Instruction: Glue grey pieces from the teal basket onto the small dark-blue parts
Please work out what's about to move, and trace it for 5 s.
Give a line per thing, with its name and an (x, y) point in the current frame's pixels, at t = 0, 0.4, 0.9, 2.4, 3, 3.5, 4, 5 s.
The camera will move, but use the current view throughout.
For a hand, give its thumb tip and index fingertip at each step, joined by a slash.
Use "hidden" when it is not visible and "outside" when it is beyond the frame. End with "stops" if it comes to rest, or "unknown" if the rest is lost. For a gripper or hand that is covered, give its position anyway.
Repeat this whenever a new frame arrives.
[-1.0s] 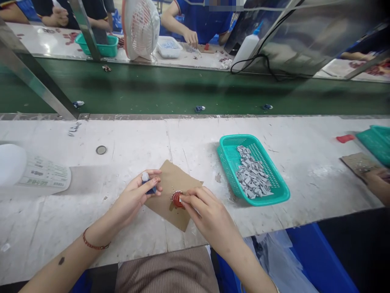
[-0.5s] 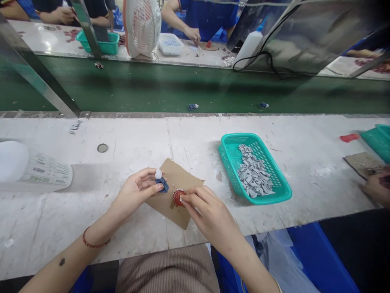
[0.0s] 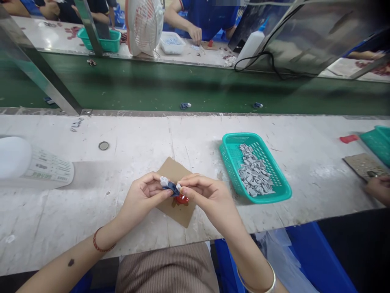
small dark-blue part: (170, 186) (165, 185) (168, 178) (142, 93) stops
small dark-blue part: (185, 105) (185, 105) (185, 105) (148, 103) (163, 135) (168, 176) (163, 184) (165, 188)
small grey piece: (179, 186) (174, 188) (170, 184) hidden hidden hidden hidden hidden
small grey piece: hidden hidden hidden (225, 185) (217, 196) (213, 194) (182, 195) (183, 196)
left hand: (172, 190)/(168, 186) (172, 190)/(167, 187) (174, 187)/(172, 170) (148, 109)/(148, 104) (159, 133)/(154, 132) (167, 178)/(163, 175) (166, 188)/(165, 183) (171, 194)/(167, 189)
right hand: (180, 188)/(179, 185) (174, 189)/(173, 191) (172, 184)/(172, 184) (232, 187)/(226, 188) (221, 201)/(219, 195) (217, 197)/(213, 196) (185, 200)/(180, 198) (188, 197)/(182, 198)

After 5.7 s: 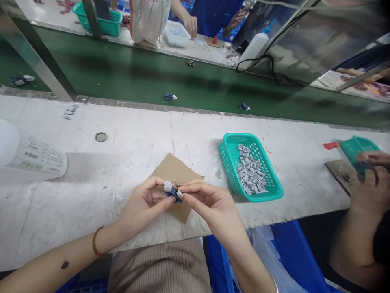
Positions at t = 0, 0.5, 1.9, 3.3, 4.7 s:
small dark-blue part: (172, 191) (174, 190) hidden (21, 69) (21, 69)
small dark-blue part: (171, 96) (171, 96) (142, 92) (169, 176) (173, 191)
small grey piece: hidden hidden hidden (186, 190) (177, 189)
left hand: (175, 196)/(172, 191) (176, 194)/(176, 185) (140, 97)/(141, 93) (168, 178)/(163, 170) (172, 190)/(164, 186)
right hand: (181, 194)/(178, 191) (180, 195)/(178, 192) (239, 151)/(238, 154) (190, 193)/(183, 193) (178, 191)/(177, 187)

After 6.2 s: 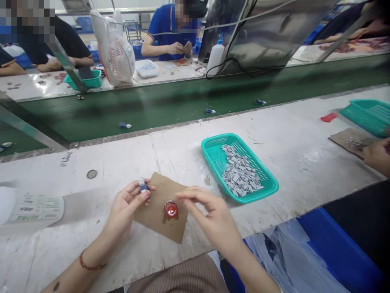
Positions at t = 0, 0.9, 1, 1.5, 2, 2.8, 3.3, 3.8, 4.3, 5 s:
small dark-blue part: (144, 186) (115, 148) (112, 145) (97, 126) stops
small dark-blue part: (124, 125) (124, 125) (118, 120) (177, 104) (164, 129) (133, 186) (137, 193) (146, 197) stops
small dark-blue part: (210, 111) (210, 111) (210, 111) (210, 111) (189, 121) (183, 137) stops
small grey piece: hidden hidden hidden hidden (225, 173) (170, 208) (169, 209) (166, 201) (151, 199) (146, 203)
left hand: (149, 188)/(149, 180) (109, 132)/(112, 126) (109, 130)/(113, 128) (173, 115)/(169, 112) (188, 127)/(185, 125) (148, 185)/(150, 186) (148, 193)/(151, 187) (154, 200)/(155, 194) (152, 203)/(152, 199) (154, 202)/(154, 190)
right hand: (188, 195)/(179, 194) (217, 160)/(208, 158) (218, 160)/(208, 157) (223, 168)/(216, 168) (228, 176)/(223, 176) (175, 209)/(167, 212) (172, 210)/(167, 214) (168, 202)/(163, 202) (154, 200)/(149, 198) (156, 202)/(152, 201)

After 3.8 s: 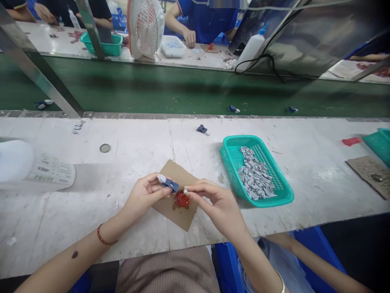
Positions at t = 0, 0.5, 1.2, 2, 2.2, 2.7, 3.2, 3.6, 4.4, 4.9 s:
small dark-blue part: (169, 183) (168, 186) (162, 183) (137, 103) (132, 103) (118, 103) stops
small dark-blue part: (233, 108) (233, 108) (233, 108) (233, 108) (233, 108) (233, 100) (204, 143) (173, 179) (168, 185) (170, 187)
small grey piece: (186, 191) (174, 187) (166, 189) hidden hidden hidden hidden hidden hidden hidden
small grey piece: hidden hidden hidden hidden hidden hidden (243, 173) (225, 178) (185, 201) (184, 201)
left hand: (173, 188)/(173, 182) (173, 191)/(172, 187) (175, 190)/(173, 178) (150, 106)/(147, 103) (162, 103)/(160, 100) (204, 104)/(201, 101) (173, 142)/(175, 141) (168, 178)/(167, 174) (170, 187)/(172, 181) (172, 189)/(171, 185)
right hand: (188, 192)/(183, 191) (178, 188)/(172, 185) (179, 191)/(174, 188) (245, 173)/(238, 172) (245, 173)/(239, 172) (248, 176)/(238, 173) (245, 176)/(240, 174) (225, 183)/(223, 178) (187, 199)/(182, 203) (187, 200)/(182, 203)

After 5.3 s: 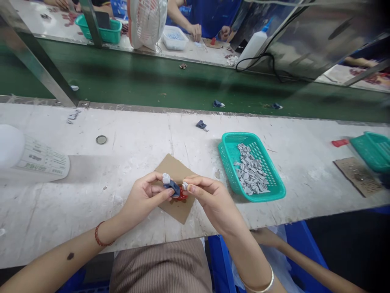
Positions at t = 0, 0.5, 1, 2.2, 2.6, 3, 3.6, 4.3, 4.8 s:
small dark-blue part: (171, 186) (170, 186) (167, 186) hidden (110, 97) stops
small dark-blue part: (218, 103) (218, 103) (218, 103) (218, 103) (223, 94) (232, 111) (173, 173) (168, 176) (154, 184)
small grey piece: (185, 186) (175, 187) (178, 189) hidden hidden hidden hidden hidden hidden
small grey piece: hidden hidden hidden hidden (217, 193) (213, 194) (193, 193) (182, 189) (184, 191)
left hand: (175, 188)/(171, 185) (172, 188)/(170, 185) (176, 189)/(180, 180) (161, 96)/(159, 93) (183, 102)/(184, 101) (181, 118)/(174, 117) (166, 175)/(163, 170) (164, 175)/(167, 167) (161, 171)/(156, 186)
right hand: (186, 185)/(185, 184) (174, 189)/(174, 186) (180, 189)/(181, 187) (242, 188)/(236, 187) (226, 206)/(216, 202) (218, 199)/(211, 196) (199, 195)/(191, 193) (187, 192)/(181, 196) (188, 193)/(181, 198)

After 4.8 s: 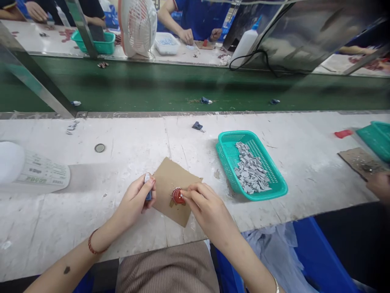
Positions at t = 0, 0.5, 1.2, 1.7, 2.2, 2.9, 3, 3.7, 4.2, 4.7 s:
small dark-blue part: (148, 190) (164, 188) (166, 190) (171, 180) (133, 101) (118, 103) stops
small dark-blue part: (206, 101) (206, 101) (206, 101) (206, 101) (206, 101) (227, 78) (241, 73) (168, 167) (160, 177) (163, 178)
small grey piece: (182, 195) (180, 189) (171, 194) (170, 185) hidden hidden hidden hidden hidden hidden
small grey piece: hidden hidden hidden hidden hidden (258, 173) (251, 177) (212, 199) (181, 195) (179, 193)
left hand: (157, 176)/(154, 190) (165, 190)/(170, 189) (170, 193)/(172, 193) (182, 185)/(181, 184) (138, 106)/(136, 102) (167, 100)/(168, 99) (168, 98)/(169, 98) (164, 168)/(165, 165) (164, 176)/(165, 174) (167, 180)/(168, 175)
right hand: (185, 196)/(179, 201) (182, 189)/(179, 188) (173, 194)/(170, 192) (180, 188)/(172, 188) (261, 163)/(250, 161) (263, 176)/(255, 162) (246, 194)/(236, 189) (217, 207)/(210, 200) (187, 198)/(179, 196) (185, 196)/(178, 199)

